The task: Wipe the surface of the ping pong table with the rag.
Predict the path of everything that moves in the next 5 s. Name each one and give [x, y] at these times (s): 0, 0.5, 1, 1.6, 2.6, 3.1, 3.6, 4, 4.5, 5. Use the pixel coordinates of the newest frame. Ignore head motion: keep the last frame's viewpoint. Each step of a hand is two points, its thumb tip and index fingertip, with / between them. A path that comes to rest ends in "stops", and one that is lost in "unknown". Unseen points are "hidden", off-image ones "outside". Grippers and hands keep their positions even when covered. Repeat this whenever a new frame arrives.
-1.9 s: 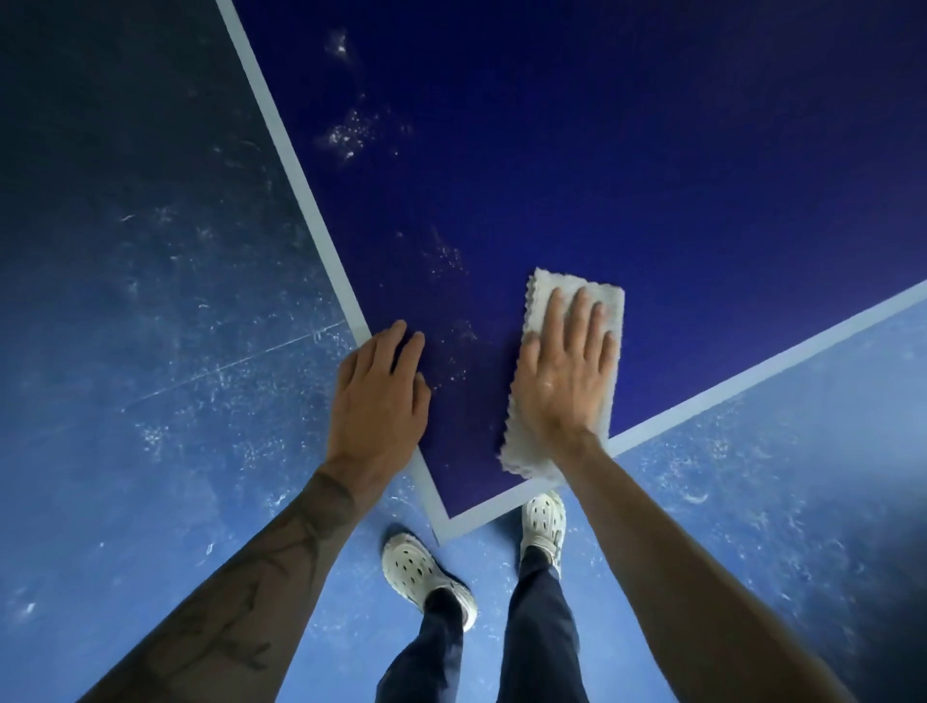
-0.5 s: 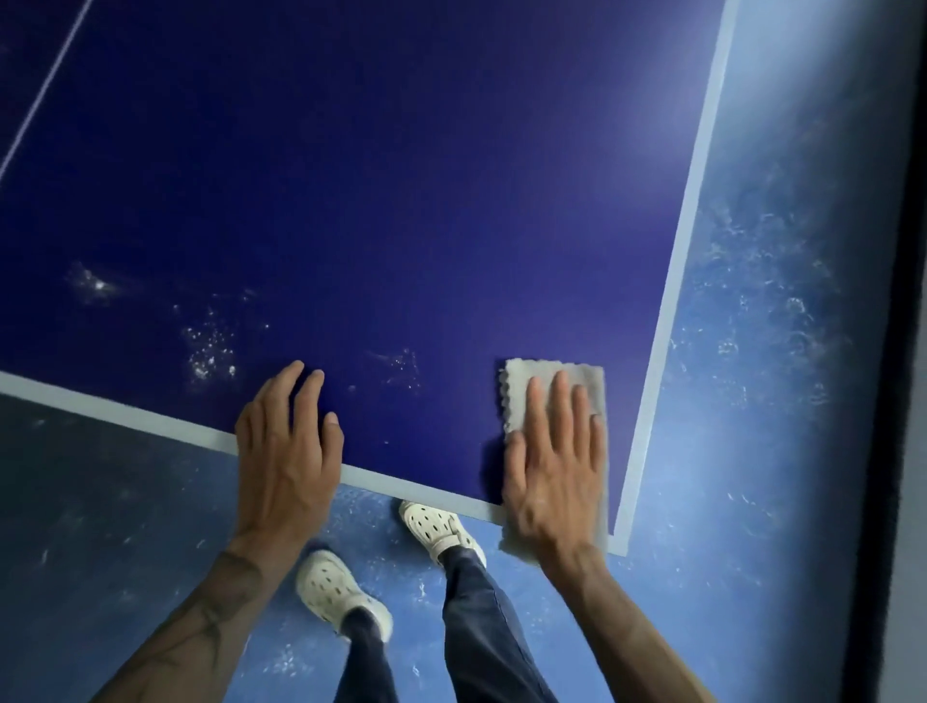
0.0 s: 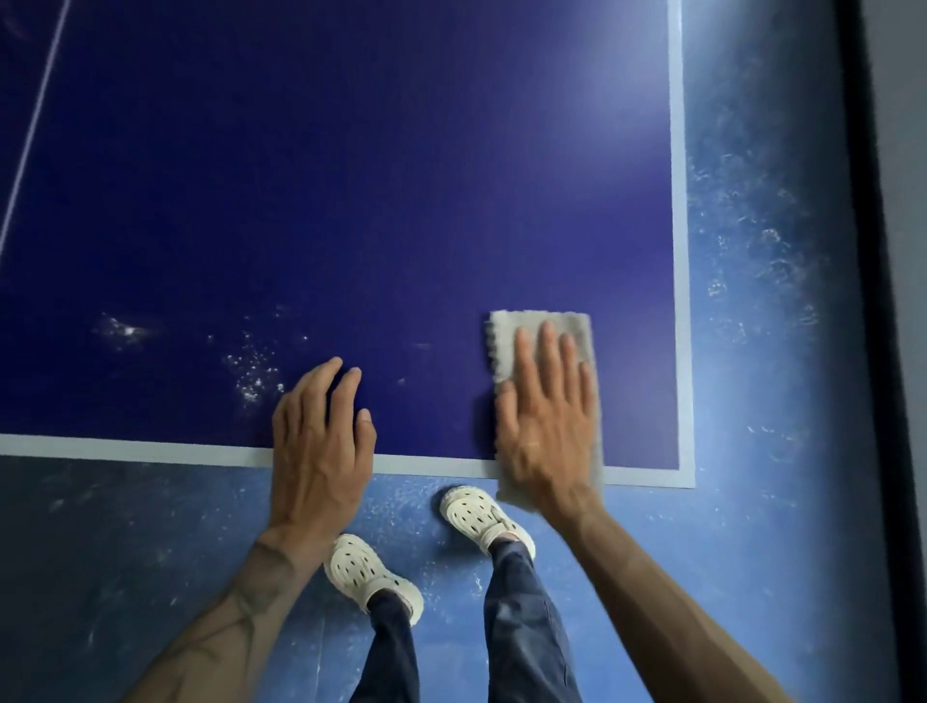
folded light gray rag: [546, 410] [457, 408] [420, 400] [318, 375] [191, 346] [11, 359] outside outside outside outside
left hand: [356, 409]/[345, 373] [222, 372]/[209, 336] [215, 376]/[208, 336] [64, 328]/[62, 288] outside/[6, 259] outside outside outside outside outside
right hand: [512, 387]/[533, 333] [425, 384]/[445, 327] [387, 371]/[416, 317] [293, 331]/[333, 281] [178, 298]/[228, 255] [17, 300]/[79, 269] outside/[10, 267] outside outside outside

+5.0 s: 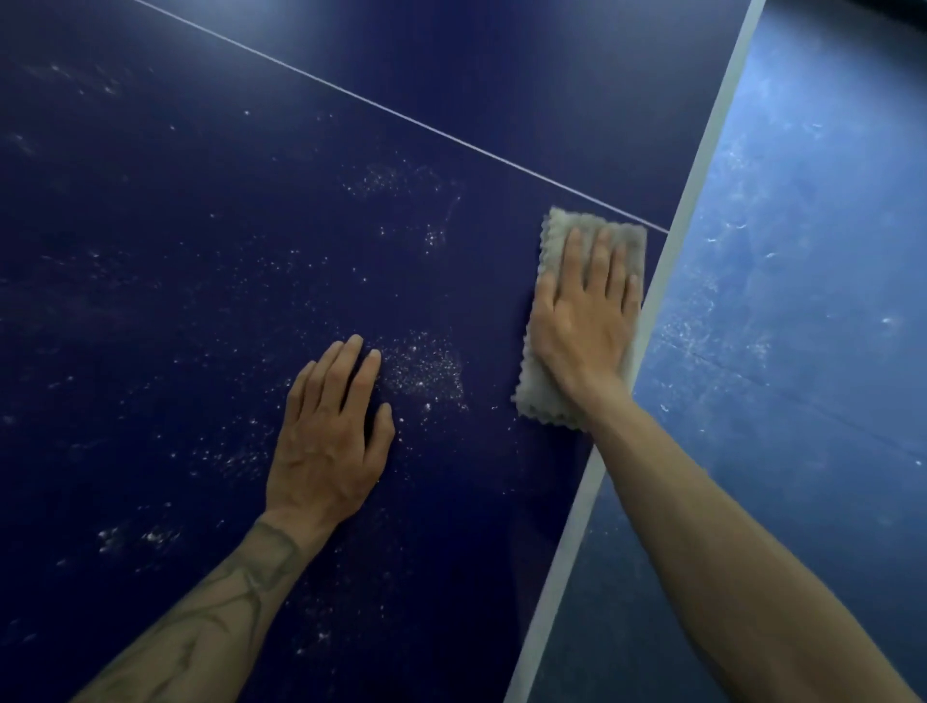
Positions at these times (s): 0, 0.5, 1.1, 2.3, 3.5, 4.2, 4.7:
folded light gray rag: [582, 320] [577, 314] [501, 313] [419, 312] [497, 390] [376, 383] [417, 444]
left hand: [376, 403]/[363, 353] [378, 403]/[363, 353] [369, 400]/[362, 354] [336, 387]/[340, 336] [280, 422]/[294, 370] stops
right hand: [555, 274]/[589, 225] [551, 266]/[583, 216] [470, 264]/[505, 215] [371, 279]/[383, 225] [486, 331]/[543, 296] [339, 343]/[368, 287] [394, 397]/[428, 342]

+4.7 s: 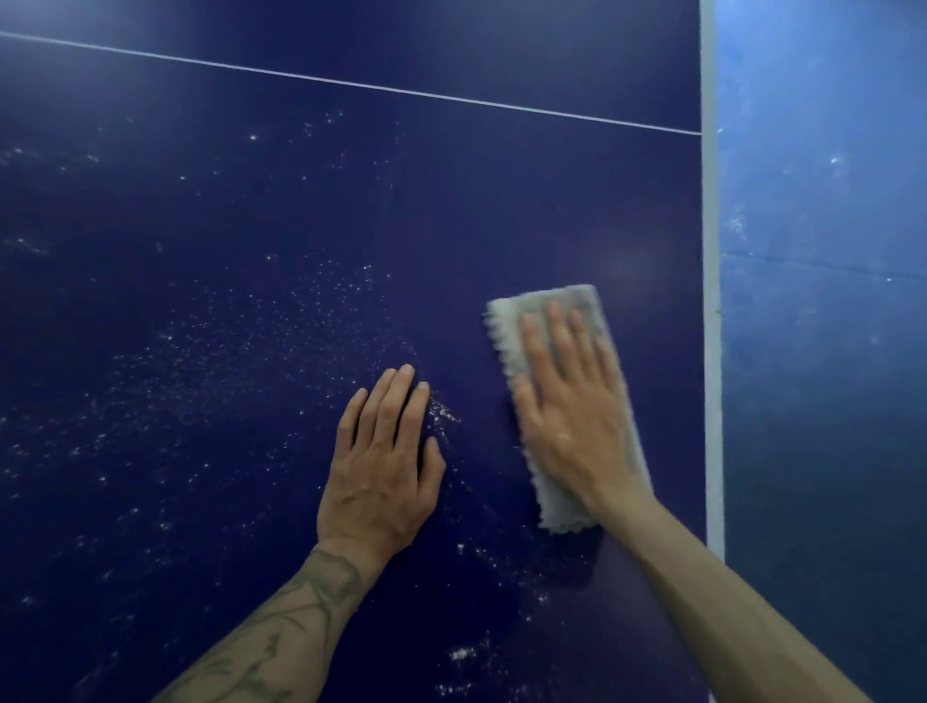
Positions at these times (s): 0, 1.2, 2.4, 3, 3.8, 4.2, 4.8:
folded light gray rag: [568, 407] [639, 453] [558, 592] [675, 621] outside outside outside
left hand: [422, 436]/[412, 385] [404, 501]/[387, 447] [399, 539]/[386, 481] [394, 587]/[382, 531] [391, 639]/[376, 576] [393, 640]/[378, 578] [386, 633]/[376, 580]
right hand: [526, 373]/[540, 311] [614, 402]/[656, 353] [517, 555]/[526, 488] [638, 571]/[662, 507] [557, 672]/[575, 601] [553, 651]/[590, 587] outside/[551, 680]

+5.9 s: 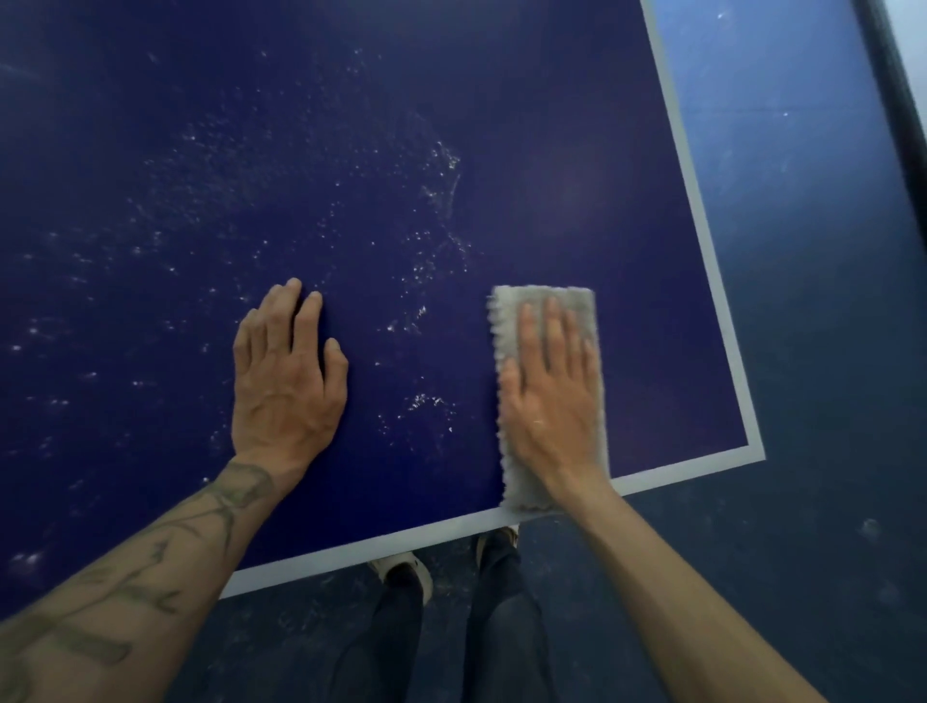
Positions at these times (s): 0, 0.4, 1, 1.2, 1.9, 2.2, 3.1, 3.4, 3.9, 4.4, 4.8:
folded light gray rag: [550, 397] [451, 384] [466, 282] [427, 203] [366, 224] [375, 144] [373, 9] [374, 14] outside [343, 19] [323, 92]
left hand: [326, 339]/[303, 296] [316, 339]/[302, 294] [253, 244]/[229, 205] [253, 247]/[231, 204] [251, 248]/[230, 204] [209, 178]/[188, 132] [215, 116]/[195, 76] [215, 118]/[197, 81] [215, 120]/[198, 81] [214, 120]/[196, 78] [154, 174]/[128, 135]
right hand: [517, 360]/[539, 303] [412, 354]/[421, 292] [426, 250]/[438, 191] [388, 164]/[413, 107] [320, 207]/[310, 146] [333, 99]/[357, 40] outside outside outside outside [278, 60]/outside

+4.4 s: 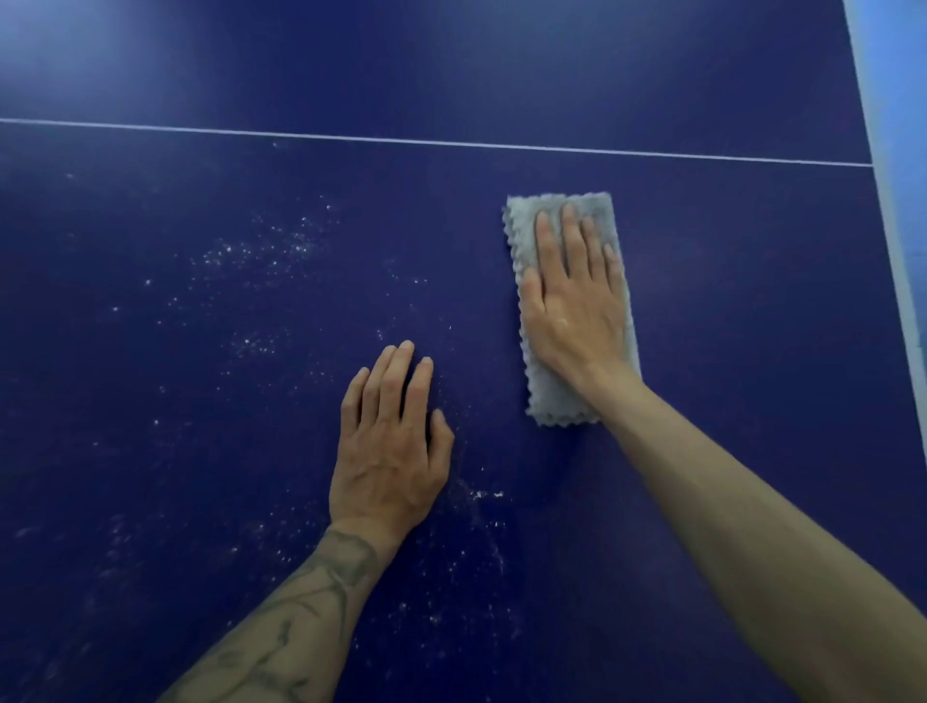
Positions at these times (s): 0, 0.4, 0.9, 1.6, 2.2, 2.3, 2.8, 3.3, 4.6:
folded light gray rag: [571, 306] [546, 398] [552, 417] [525, 386] [463, 552] [507, 600] [542, 669] outside outside
left hand: [427, 410]/[414, 359] [365, 479]/[346, 432] [348, 530]/[324, 475] [349, 527]/[324, 473] [345, 528]/[322, 475] [342, 529]/[322, 476] [341, 632]/[334, 571] [324, 687]/[314, 618] outside/[312, 702]
right hand: [538, 267]/[557, 211] [505, 361]/[520, 298] [514, 377]/[529, 312] [482, 345]/[500, 281] [420, 518]/[430, 448] [461, 564]/[466, 493] [498, 622]/[509, 549] [461, 671]/[471, 597] outside/[526, 670]

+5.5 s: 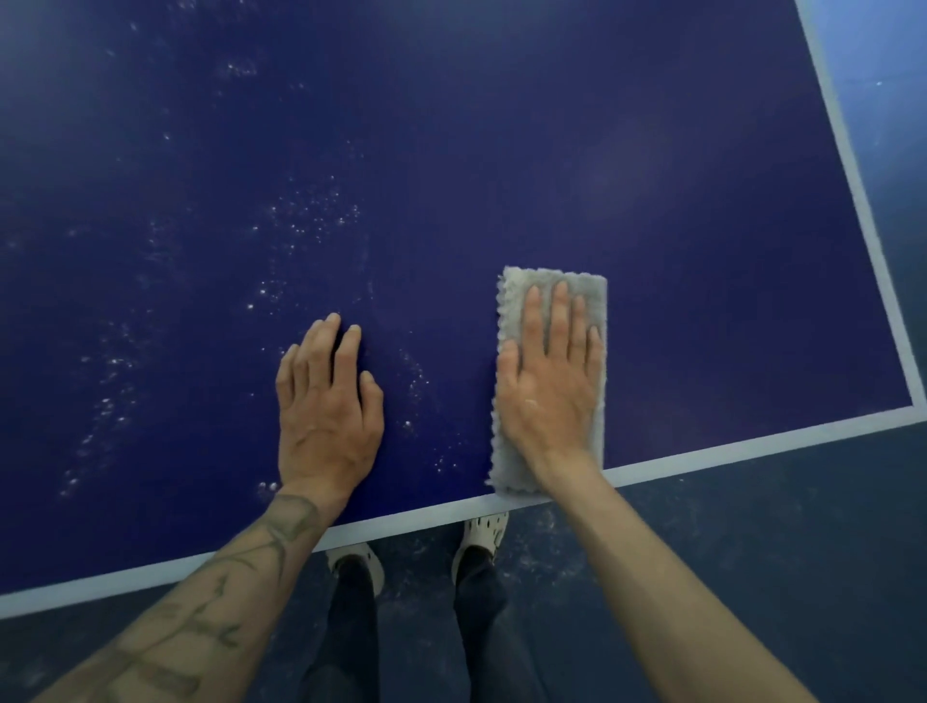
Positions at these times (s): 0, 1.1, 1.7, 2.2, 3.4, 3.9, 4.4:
folded light gray rag: [549, 381] [292, 404] [259, 437] [241, 406] [298, 237] [273, 181] [251, 148]
left hand: [357, 373]/[343, 331] [170, 330]/[160, 284] [160, 328]/[159, 285] [124, 314]/[121, 272] [153, 201]/[132, 158] [150, 201]/[134, 157] [134, 167]/[115, 127]
right hand: [515, 342]/[548, 288] [264, 363]/[298, 305] [232, 400]/[254, 339] [209, 363]/[236, 306] [259, 195]/[285, 138] [232, 141]/[255, 82] [203, 116]/[212, 55]

